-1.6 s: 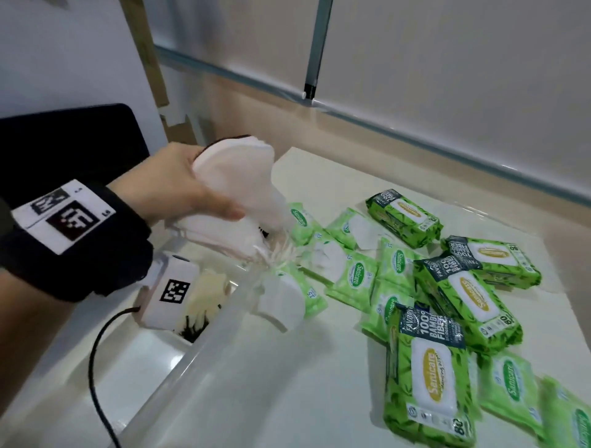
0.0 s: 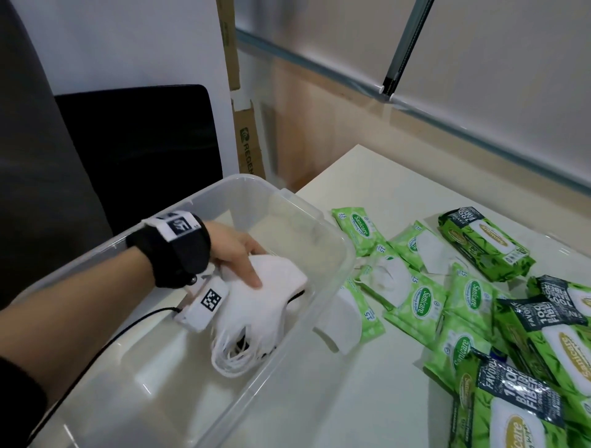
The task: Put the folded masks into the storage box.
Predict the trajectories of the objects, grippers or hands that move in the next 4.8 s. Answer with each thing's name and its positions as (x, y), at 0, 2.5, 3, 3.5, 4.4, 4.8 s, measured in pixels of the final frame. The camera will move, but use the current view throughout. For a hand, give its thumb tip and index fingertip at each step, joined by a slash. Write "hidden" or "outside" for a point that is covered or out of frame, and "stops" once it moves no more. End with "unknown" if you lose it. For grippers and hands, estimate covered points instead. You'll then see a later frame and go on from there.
bunch of loose white masks: (390, 280) (384, 274) (396, 265) (436, 250) (363, 217) (385, 182)

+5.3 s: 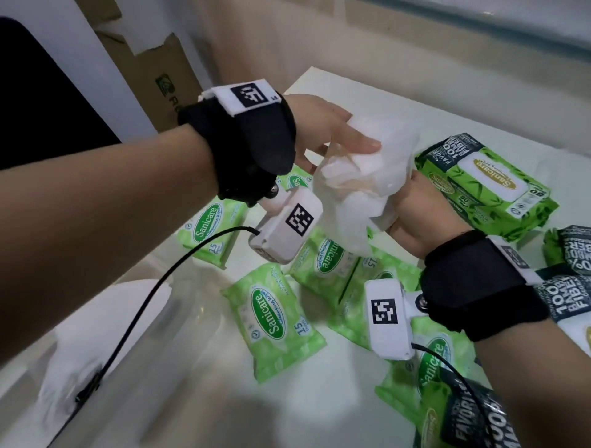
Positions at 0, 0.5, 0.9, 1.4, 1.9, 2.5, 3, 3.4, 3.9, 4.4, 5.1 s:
bunch of loose white masks: (365, 176) (387, 262) (435, 397) outside outside outside outside outside outside outside outside
left hand: (376, 151)/(369, 148) (417, 174)/(389, 160) outside/(344, 384) (268, 334)/(249, 294) outside/(351, 404) (330, 426)/(274, 415) outside outside (329, 423)/(331, 381) outside/(339, 430) (306, 441)/(284, 383)
right hand: (358, 168)/(347, 156) (413, 253)/(389, 234) (467, 441)/(410, 307) outside outside/(478, 438) outside outside/(452, 426) outside outside/(475, 442) outside/(444, 394) outside/(563, 443)

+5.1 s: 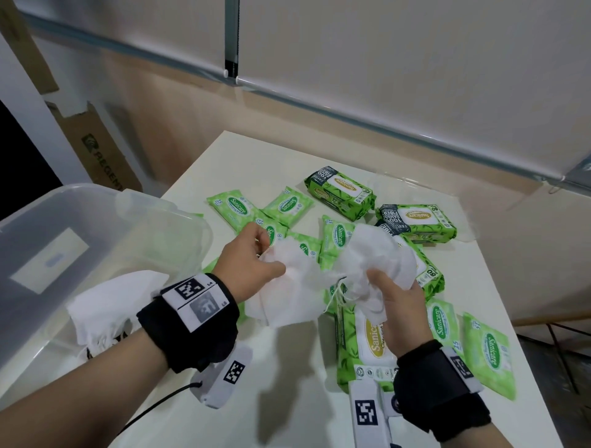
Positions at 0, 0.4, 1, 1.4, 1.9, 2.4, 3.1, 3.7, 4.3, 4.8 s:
bunch of loose white masks: (332, 277) (303, 272) (299, 261) (316, 278) (305, 285) (295, 279) (303, 296) (304, 292) (305, 305) (303, 300)
left hand: (284, 265)/(270, 248) (260, 254)/(272, 250) (308, 242)/(300, 267) (279, 244)/(275, 262) (293, 267)/(284, 257) (314, 271)/(302, 263) (304, 256)/(307, 244) (319, 260)/(318, 244) (316, 285)/(307, 264) (311, 274)/(306, 256)
right hand: (367, 270)/(372, 256) (343, 274)/(335, 245) (317, 285)/(303, 252) (351, 265)/(351, 283) (329, 270)/(346, 277) (315, 268)/(297, 267) (325, 265)/(313, 264) (325, 265)/(312, 264) (324, 270)/(312, 283) (320, 267)/(309, 279)

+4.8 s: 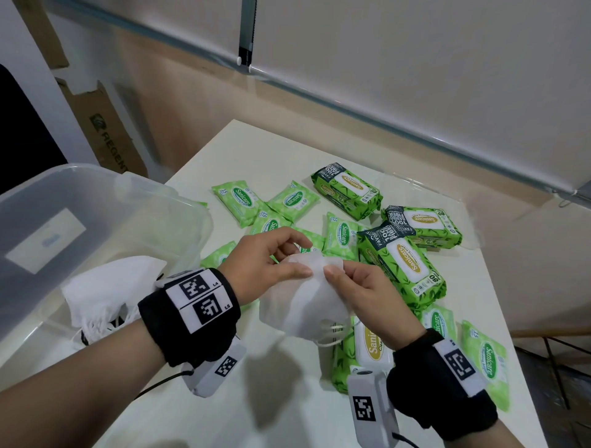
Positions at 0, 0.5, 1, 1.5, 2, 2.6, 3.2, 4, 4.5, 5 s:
bunch of loose white masks: (305, 297) (313, 296) (312, 307) (306, 306) (317, 303) (308, 302) (317, 298) (333, 290) (329, 298) (323, 278)
left hand: (314, 271)/(311, 252) (323, 268)/(322, 259) (329, 282)/(333, 258) (327, 279)/(325, 255) (324, 273)/(320, 270) (329, 273)/(331, 250) (329, 276)/(323, 272) (310, 345)/(335, 237) (304, 312)/(303, 273) (322, 277)/(312, 260)
right hand: (324, 264)/(312, 276) (339, 272)/(332, 283) (338, 264)/(324, 279) (341, 275)/(322, 284) (342, 271)/(333, 273) (335, 271)/(323, 268) (338, 272)/(331, 267) (327, 274)/(321, 266) (311, 294)/(312, 272) (321, 298)/(319, 290)

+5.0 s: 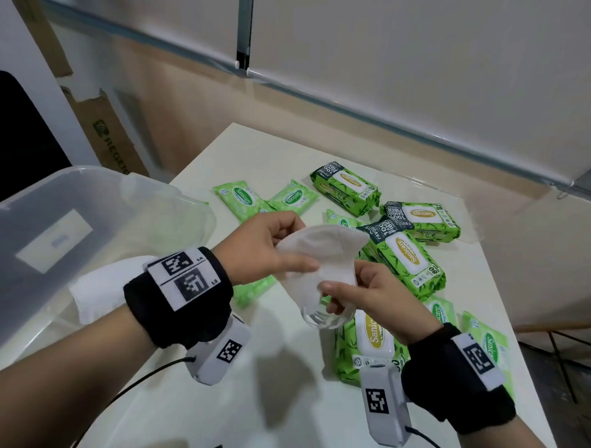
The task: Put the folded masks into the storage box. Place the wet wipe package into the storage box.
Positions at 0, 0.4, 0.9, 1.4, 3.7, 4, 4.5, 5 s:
bunch of loose white masks: (321, 266) (289, 251) hidden hidden (124, 274) stops
large green wet wipe pack: (369, 333) (369, 333) (369, 333) (369, 333) (369, 333) (375, 326) (380, 323) (362, 261)
large green wet wipe pack: (404, 256) (404, 256) (404, 256) (404, 256) (404, 256) (403, 257) (393, 260) (410, 255)
left hand: (320, 264)/(310, 249) (295, 247)/(297, 235) unknown
right hand: (320, 286)/(318, 278) (321, 314)/(324, 317) unknown

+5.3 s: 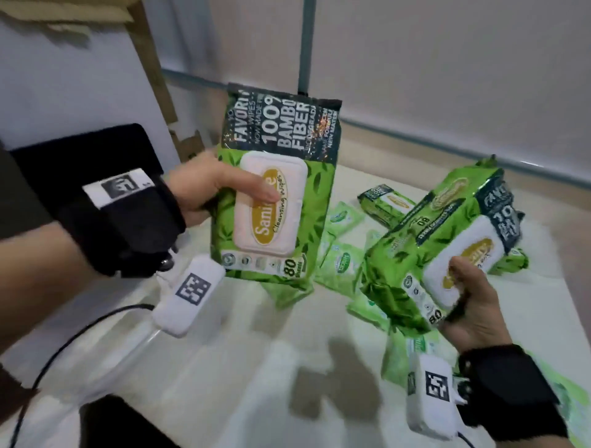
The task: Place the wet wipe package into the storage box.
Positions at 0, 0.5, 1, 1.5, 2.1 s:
large green wet wipe pack: (274, 187) (99, 300) (151, 331) (145, 298) (145, 298)
large green wet wipe pack: (441, 248) (318, 259) (333, 264) (284, 246) (257, 242)
left hand: (273, 212)/(287, 186) (89, 312)/(149, 272) (142, 328)/(185, 304) (181, 243)/(174, 250) (166, 268)/(161, 267)
right hand: (450, 247)/(449, 259) (329, 234)/(300, 237) (350, 239)/(320, 244) (290, 221)/(277, 216) (236, 247)/(270, 227)

